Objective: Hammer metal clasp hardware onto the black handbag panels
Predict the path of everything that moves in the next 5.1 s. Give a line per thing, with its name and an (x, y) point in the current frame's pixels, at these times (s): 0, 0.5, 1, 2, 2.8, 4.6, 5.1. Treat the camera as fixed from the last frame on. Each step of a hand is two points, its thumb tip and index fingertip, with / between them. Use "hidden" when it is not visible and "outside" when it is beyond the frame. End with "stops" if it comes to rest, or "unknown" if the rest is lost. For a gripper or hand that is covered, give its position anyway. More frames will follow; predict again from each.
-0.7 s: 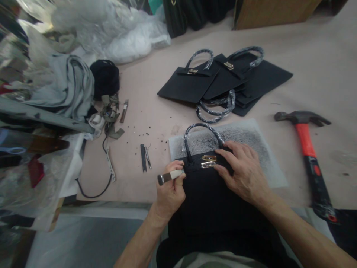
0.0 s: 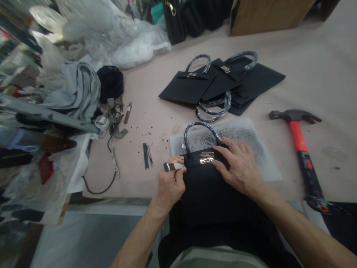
red and black claw hammer: (300, 147) (300, 147) (300, 147) (300, 147) hidden (245, 158) (291, 144)
metal punch with white tape: (174, 167) (171, 163) (170, 164) (176, 164) (179, 159) (184, 156) (182, 161)

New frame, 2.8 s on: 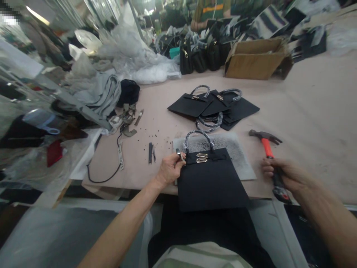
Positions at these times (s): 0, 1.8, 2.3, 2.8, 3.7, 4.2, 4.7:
red and black claw hammer: hidden (229, 154) (262, 155) (264, 164) stops
metal punch with white tape: (181, 155) (184, 154) (183, 156) (164, 151) (208, 150) (211, 151) (212, 148)
left hand: (183, 161)/(186, 159) (184, 162)/(187, 161) (185, 162)/(187, 158) (177, 156)/(178, 153) (217, 153)/(218, 152) stops

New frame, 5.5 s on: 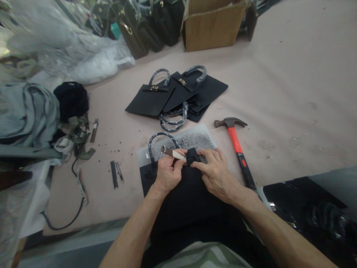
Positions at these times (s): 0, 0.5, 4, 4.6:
metal punch with white tape: (175, 154) (177, 155) (132, 146) (120, 157)
left hand: (182, 158)/(185, 157) (184, 159)/(187, 157) (131, 158)/(133, 156) (122, 164)/(122, 164)

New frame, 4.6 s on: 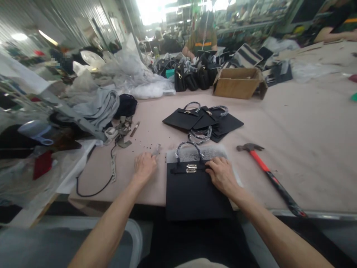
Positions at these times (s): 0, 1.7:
black handbag panel with handle: (196, 191) (193, 180)
left hand: (154, 157)/(152, 159) (175, 163)/(178, 164)
right hand: (207, 168)/(205, 167) (204, 160)/(209, 161)

